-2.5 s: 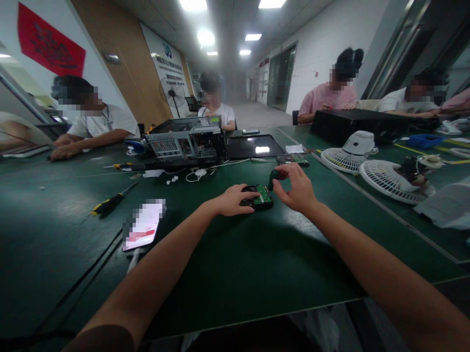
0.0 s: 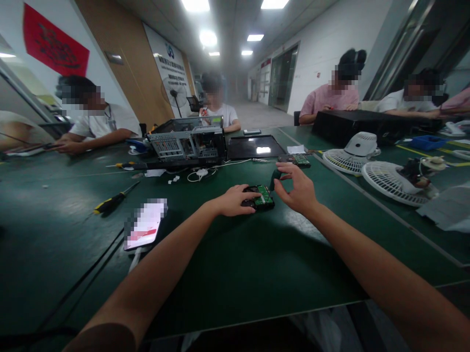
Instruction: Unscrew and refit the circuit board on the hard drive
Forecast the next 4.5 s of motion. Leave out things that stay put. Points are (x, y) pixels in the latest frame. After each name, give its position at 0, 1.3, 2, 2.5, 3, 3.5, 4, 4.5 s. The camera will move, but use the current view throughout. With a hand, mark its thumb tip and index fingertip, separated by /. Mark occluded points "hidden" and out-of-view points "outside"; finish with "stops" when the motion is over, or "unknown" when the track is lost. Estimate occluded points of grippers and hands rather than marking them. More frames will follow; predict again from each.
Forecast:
small screwdriver with dark green handle: (273, 183) (273, 182) (274, 181) (275, 181) (318, 161) (308, 182) stops
right hand: (276, 182)/(278, 170) (278, 181)/(279, 170) (274, 182)/(275, 167) (271, 183)/(275, 168) (311, 163)/(314, 148) (305, 182)/(308, 182) (307, 182)/(310, 183) (310, 184)/(313, 185)

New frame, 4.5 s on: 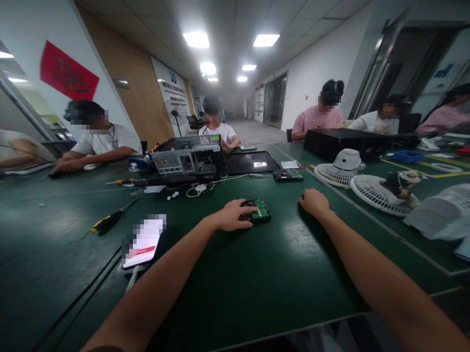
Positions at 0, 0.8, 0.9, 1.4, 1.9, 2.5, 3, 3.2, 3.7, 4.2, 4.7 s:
hard drive with green circuit board: (255, 211) (254, 211) (253, 211) (253, 211) (252, 213) (252, 212) (251, 213) (251, 213) (250, 224) (257, 227) (261, 226)
small screwdriver with dark green handle: (302, 197) (265, 211) (264, 212) (264, 212) (260, 214) (259, 216) (262, 217) (263, 215) (287, 213) (282, 212) (284, 199)
left hand: (252, 226)/(257, 208) (252, 225)/(257, 208) (252, 226)/(257, 208) (253, 226)/(257, 208) (255, 228)/(256, 209) (254, 228)/(256, 210) (254, 228)/(257, 208) (254, 228)/(257, 208) (255, 212)/(248, 199) (253, 211)/(237, 197) (251, 206)/(245, 207)
right hand: (302, 197)/(305, 198) (259, 211)/(259, 210) (260, 213)/(259, 212) (260, 212)/(260, 212) (257, 214)/(256, 213) (256, 215)/(256, 215) (258, 218)/(255, 219) (259, 214)/(256, 214) (272, 207)/(274, 210) (269, 204)/(270, 206) (280, 184)/(281, 185)

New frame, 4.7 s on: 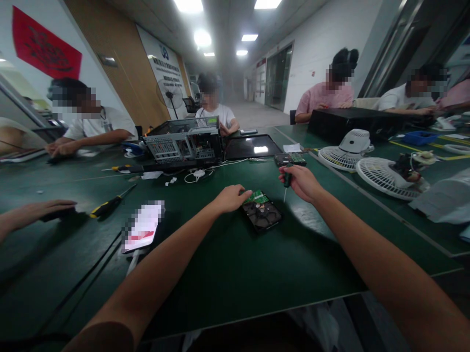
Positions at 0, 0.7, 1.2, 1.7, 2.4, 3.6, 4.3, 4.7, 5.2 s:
small screwdriver with dark green handle: (286, 184) (275, 181) (272, 182) (269, 184) (271, 186) (271, 189) (271, 187) stops
left hand: (252, 191)/(246, 192) (256, 196)/(250, 197) (256, 198)/(250, 195) (255, 199)/(251, 197) (251, 200)/(250, 200) stops
right hand: (283, 168)/(283, 168) (271, 174)/(272, 174) (268, 177)/(270, 177) (264, 183)/(262, 171) (276, 169)/(266, 174) (275, 174)/(270, 177) (276, 171)/(266, 177) stops

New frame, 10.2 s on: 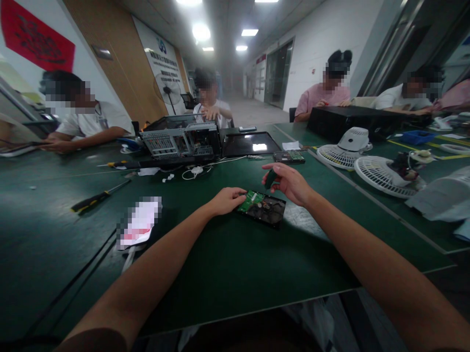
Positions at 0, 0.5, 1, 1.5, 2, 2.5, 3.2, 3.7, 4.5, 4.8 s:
right hand: (275, 166)/(266, 167) (276, 165)/(267, 173) (274, 168)/(265, 171) (278, 163)/(268, 172) (275, 168)/(267, 172) (273, 174)/(265, 176) (273, 168)/(267, 177) (273, 167)/(264, 173) (272, 174)/(268, 178) (273, 172)/(266, 177)

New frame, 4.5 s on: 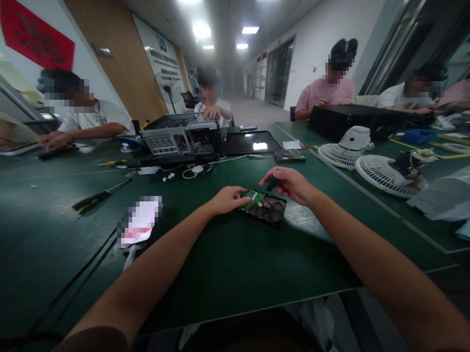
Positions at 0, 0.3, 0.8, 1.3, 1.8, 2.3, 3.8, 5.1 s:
hard drive with green circuit board: (264, 206) (263, 206) (264, 207) (263, 207) (264, 206) (264, 207) (264, 208) (257, 190)
left hand: (251, 199)/(248, 192) (251, 199)/(248, 192) (251, 199)/(249, 192) (250, 199)/(248, 192) (251, 199)/(248, 192) (251, 199)/(249, 192) (261, 230)/(271, 192) (255, 209)/(267, 166)
right hand: (272, 173)/(269, 178) (274, 172)/(267, 177) (276, 164)/(270, 172) (270, 172)/(264, 174) (273, 170)/(266, 174) (272, 168)/(270, 177) (278, 187)/(278, 182) (272, 165)/(254, 186)

